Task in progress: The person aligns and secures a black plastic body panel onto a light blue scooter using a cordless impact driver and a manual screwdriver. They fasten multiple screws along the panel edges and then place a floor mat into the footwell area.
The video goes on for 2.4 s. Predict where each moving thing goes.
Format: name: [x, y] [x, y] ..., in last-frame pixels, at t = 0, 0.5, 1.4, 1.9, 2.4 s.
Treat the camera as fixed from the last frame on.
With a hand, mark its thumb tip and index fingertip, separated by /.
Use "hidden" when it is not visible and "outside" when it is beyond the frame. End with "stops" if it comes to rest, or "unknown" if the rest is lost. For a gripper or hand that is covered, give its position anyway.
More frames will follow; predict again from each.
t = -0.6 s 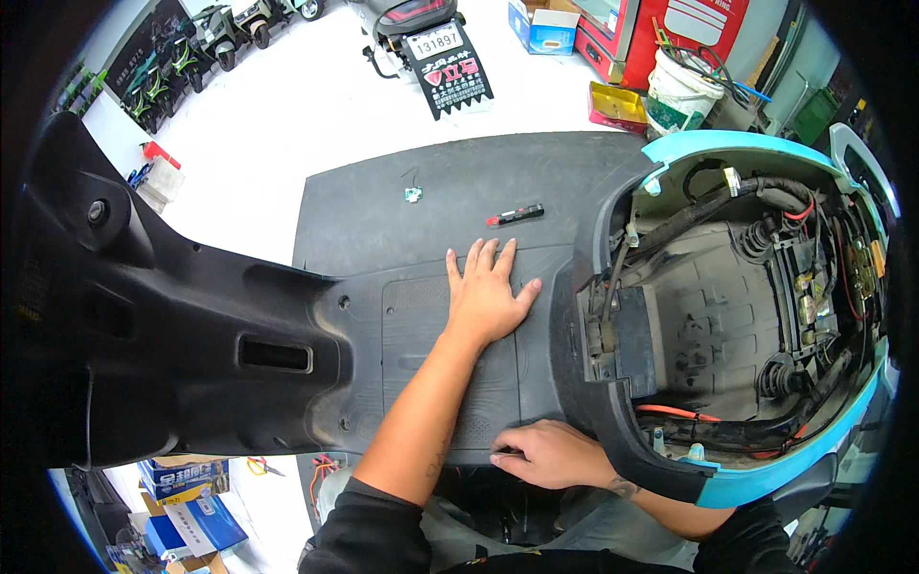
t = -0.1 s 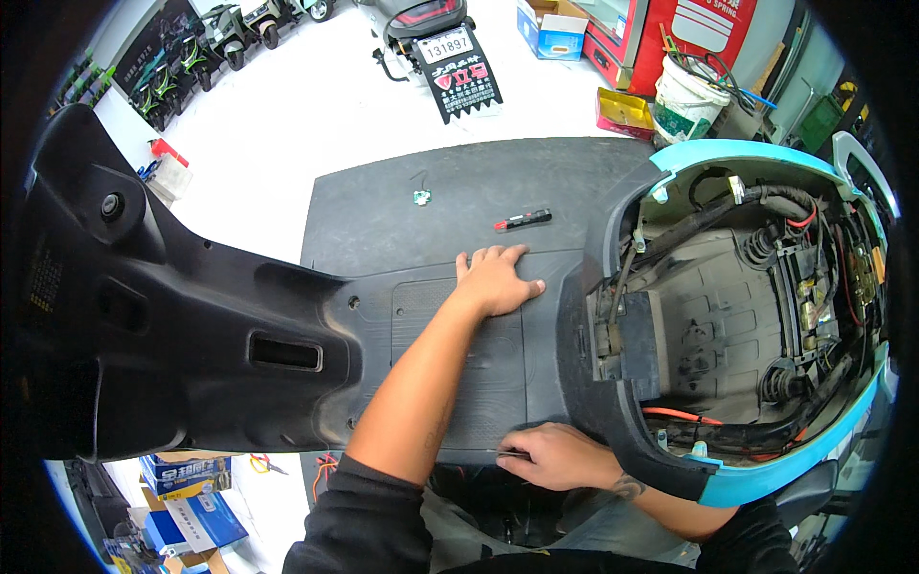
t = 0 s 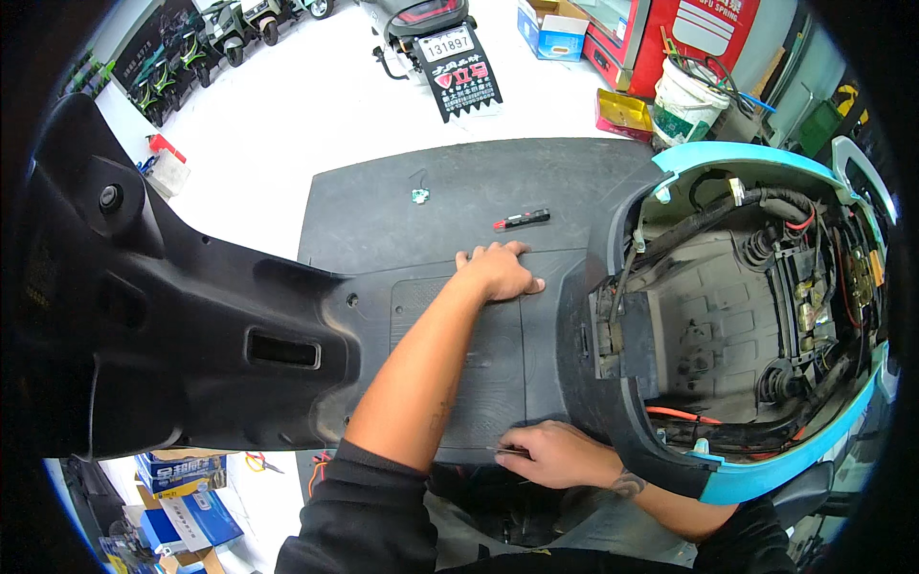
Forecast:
small green-handled screwdriver: [513, 451] [513, 449] [512, 380] [529, 270] [557, 229]
left hand: [542, 288]/[519, 248] [538, 284]/[531, 249] [472, 277]/[454, 247] [477, 269]/[457, 244] [479, 269]/[459, 245]
right hand: [500, 462]/[504, 457] [501, 457]/[504, 453] [543, 291]/[544, 342] [572, 175]/[549, 229] [583, 159]/[570, 210]

